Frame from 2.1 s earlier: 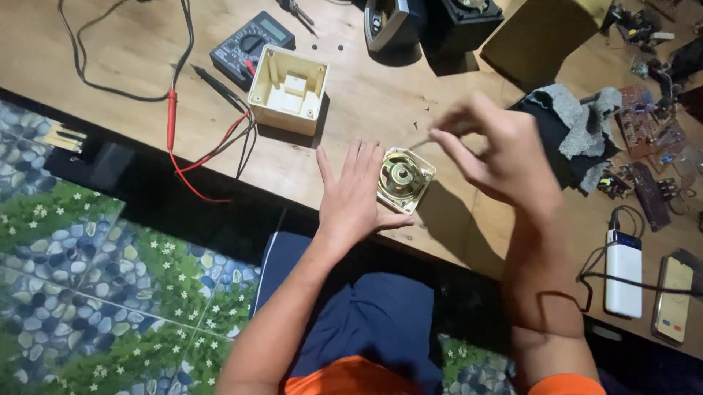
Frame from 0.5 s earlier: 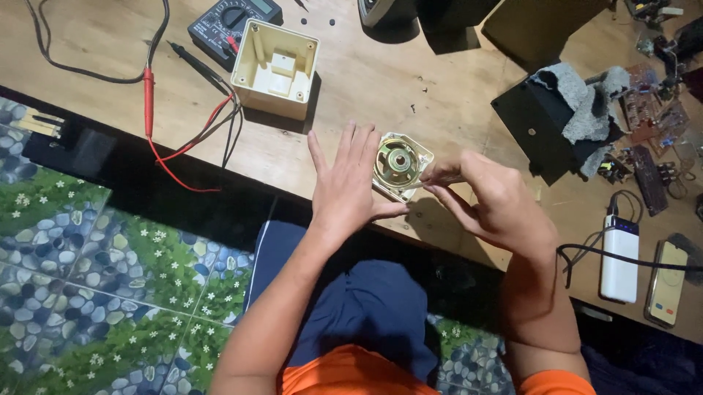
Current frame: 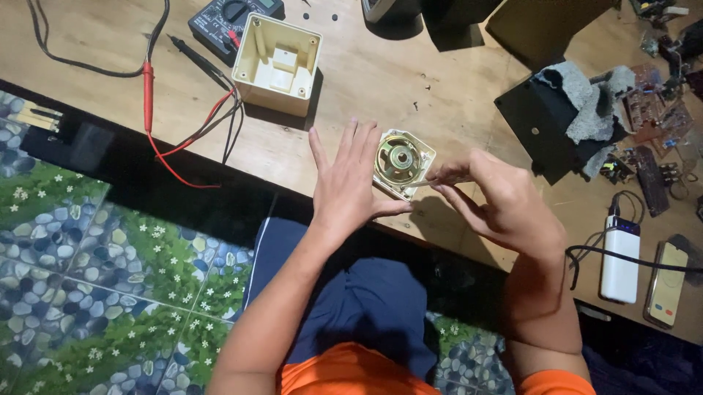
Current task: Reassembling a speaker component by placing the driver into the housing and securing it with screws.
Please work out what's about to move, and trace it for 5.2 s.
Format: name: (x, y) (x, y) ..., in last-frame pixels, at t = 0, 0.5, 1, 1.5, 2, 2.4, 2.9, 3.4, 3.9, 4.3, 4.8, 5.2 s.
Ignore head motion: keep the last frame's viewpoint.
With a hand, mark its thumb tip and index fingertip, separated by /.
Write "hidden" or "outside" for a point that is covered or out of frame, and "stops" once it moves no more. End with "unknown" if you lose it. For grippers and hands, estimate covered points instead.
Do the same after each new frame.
speaker driver in cream square faceplate: (402, 162) (401, 161) (402, 162) (403, 157) (400, 159) (397, 163) (398, 164) (397, 169) (401, 163) (408, 170) (398, 179) (401, 177)
clear-handled screwdriver: (442, 179) (443, 178) (470, 173) (453, 179) hidden hidden (351, 127) (374, 131) (546, 146) (534, 143) (505, 101) (497, 66)
left hand: (408, 209)/(378, 130) (408, 208)/(376, 130) (408, 207)/(378, 130) (404, 204)/(378, 130) (401, 207)/(378, 130) (397, 207)/(377, 128) (399, 208)/(377, 129) (392, 212)/(380, 128) (411, 211)/(378, 132) (408, 210)/(376, 147) (414, 233)/(379, 137) (420, 228)/(383, 138)
right hand: (439, 184)/(439, 176) (441, 184)/(439, 178) (434, 177)/(439, 177) (428, 169)/(442, 168) (423, 153)/(426, 147) (405, 145)/(405, 138) (404, 147)/(402, 138) (407, 143)/(400, 134) (506, 124)/(511, 139) (453, 151)/(454, 148) (418, 152)/(415, 133) (431, 122)/(433, 106)

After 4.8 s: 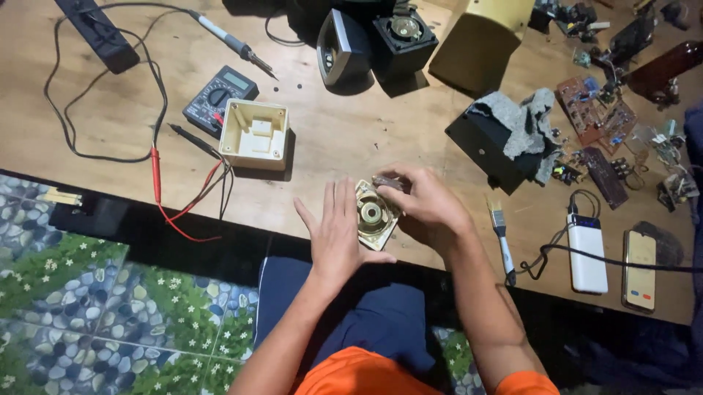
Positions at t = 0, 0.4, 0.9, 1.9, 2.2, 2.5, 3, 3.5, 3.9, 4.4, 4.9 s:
speaker driver in cream square faceplate: (372, 215) (374, 213) (377, 212) (379, 213) (378, 212) (378, 212) (373, 209) (376, 169) (376, 154) (384, 157) (365, 212)
clear-handled screwdriver: (391, 182) (400, 148) (391, 152) stops
small dark screw: (386, 131) (386, 131) (388, 126) (380, 181) (385, 183) (377, 183) hidden hidden hidden hidden hidden
left hand: (393, 259)/(351, 182) (397, 254)/(354, 184) (397, 253)/(357, 185) (396, 255)/(359, 185) (396, 249)/(357, 184) (393, 246)/(356, 182) (399, 242)/(355, 179) (379, 171)/(358, 182) (317, 157)/(323, 162) (305, 164)/(313, 169) (374, 238)/(336, 178)
right hand: (383, 192)/(380, 176) (395, 163)/(395, 149) (390, 132)/(388, 126) (387, 185)/(385, 179) (395, 191)/(390, 180) (384, 189)/(378, 182) (379, 190)/(371, 178) (374, 151)/(390, 173) (393, 119)/(391, 163) (408, 124)/(402, 164) (375, 219)/(384, 207)

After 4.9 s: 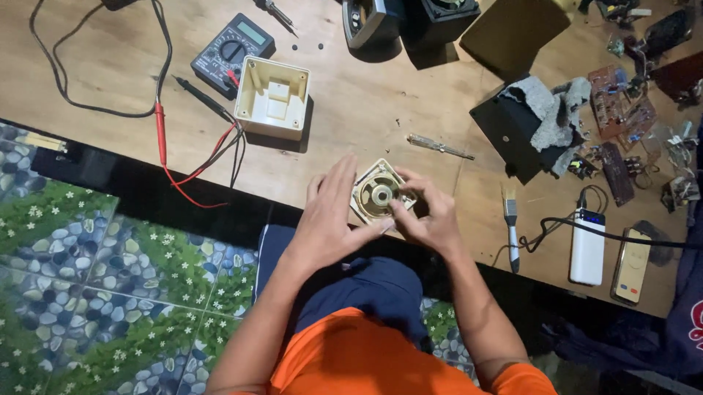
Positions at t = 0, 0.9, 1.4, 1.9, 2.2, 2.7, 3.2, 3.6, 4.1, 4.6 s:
clear-handled screwdriver: (439, 146) (439, 146) (439, 146) (439, 146) (439, 146) (439, 146) (439, 146) (443, 135) (460, 126) (582, 103)
left hand: (391, 224)/(354, 156) (407, 240)/(365, 166) (407, 238)/(366, 166) (406, 238)/(365, 166) (407, 237)/(365, 166) (407, 237)/(366, 164) (405, 237)/(365, 163) (404, 234)/(365, 158) (399, 235)/(368, 158) (400, 238)/(369, 155)
right hand: (390, 201)/(401, 190) (390, 155)/(389, 149) (387, 174)/(384, 170) (385, 176)/(382, 171) (382, 176)/(384, 172) (384, 170)/(389, 169) (398, 171)/(395, 157) (425, 155)/(426, 135) (441, 132)/(446, 123) (536, 108)/(641, 66)

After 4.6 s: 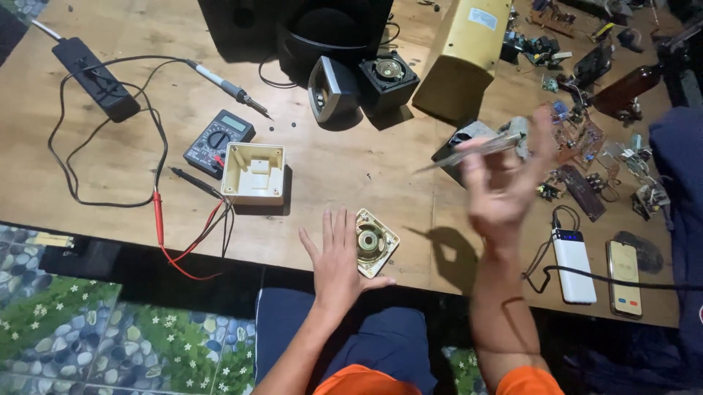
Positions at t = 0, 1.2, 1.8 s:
speaker driver in cream square faceplate: (372, 242) (386, 230) (386, 228)
clear-handled screwdriver: (472, 151) (407, 188) (410, 183)
left hand: (394, 285)/(351, 212) (405, 249)/(365, 204) (403, 245)/(364, 201)
right hand: (470, 153)/(527, 114) (404, 195)/(407, 165) (407, 193)/(414, 162)

